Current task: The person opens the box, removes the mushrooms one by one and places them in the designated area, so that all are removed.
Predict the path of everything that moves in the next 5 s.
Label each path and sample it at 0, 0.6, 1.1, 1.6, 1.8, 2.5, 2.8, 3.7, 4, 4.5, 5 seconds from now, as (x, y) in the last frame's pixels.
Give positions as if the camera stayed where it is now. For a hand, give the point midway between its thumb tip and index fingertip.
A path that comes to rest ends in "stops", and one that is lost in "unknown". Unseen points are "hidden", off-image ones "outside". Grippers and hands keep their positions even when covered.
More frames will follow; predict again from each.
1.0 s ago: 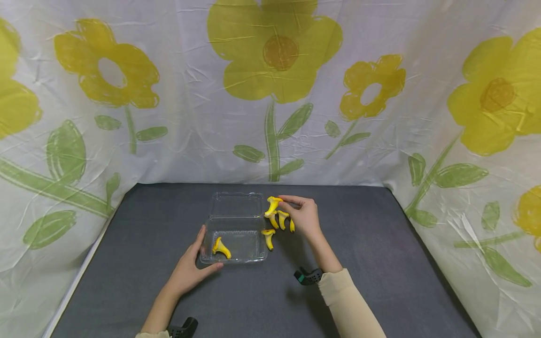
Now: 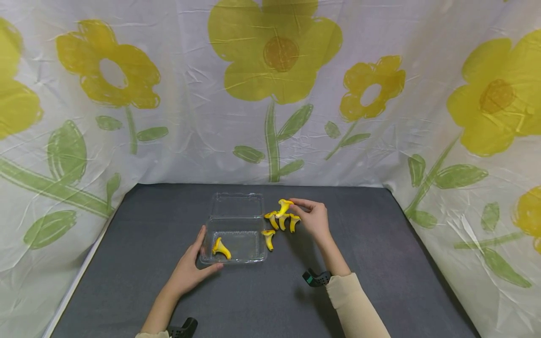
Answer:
yellow chanterelle mushroom: (284, 207) (286, 218) (285, 228) (282, 235) stops
right hand: (285, 202) (287, 212) (285, 222) (281, 228) (280, 229) (281, 230) (281, 230) (281, 230) (281, 229) (281, 229) (281, 217)

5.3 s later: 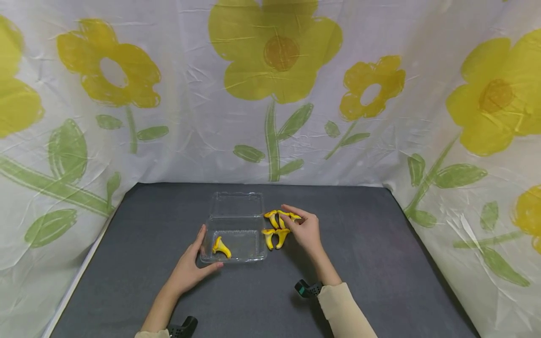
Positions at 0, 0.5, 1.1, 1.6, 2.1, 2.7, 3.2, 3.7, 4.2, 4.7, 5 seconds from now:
right hand: (276, 211) (266, 211) (253, 212) (236, 215) (224, 219) (216, 224) (214, 233) (214, 239) stops

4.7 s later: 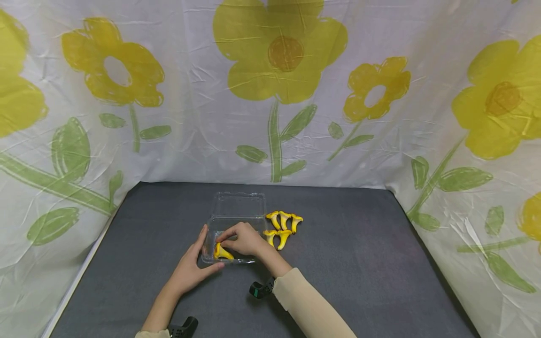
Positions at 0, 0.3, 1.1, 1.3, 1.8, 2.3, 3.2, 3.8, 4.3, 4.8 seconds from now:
yellow chanterelle mushroom: (222, 253) (222, 252) (230, 248) (230, 248) (228, 253) (228, 248) (233, 234) (236, 228) (238, 224) (247, 220)
right hand: (214, 242) (215, 241) (221, 238) (221, 238) (219, 245) (222, 238) (230, 225) (234, 219) (237, 215) (246, 212)

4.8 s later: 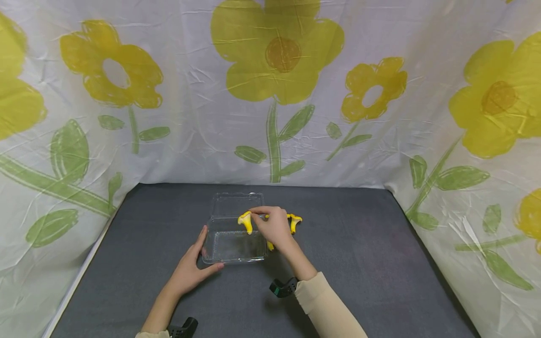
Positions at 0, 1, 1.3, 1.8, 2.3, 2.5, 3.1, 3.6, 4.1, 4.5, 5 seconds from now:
yellow chanterelle mushroom: (246, 221) (268, 220) (272, 220) (280, 221) (295, 224) (300, 224) (301, 231) (300, 237) stops
right hand: (245, 212) (267, 212) (271, 212) (280, 213) (294, 216) (298, 217) (301, 224) (300, 229) (301, 231) stops

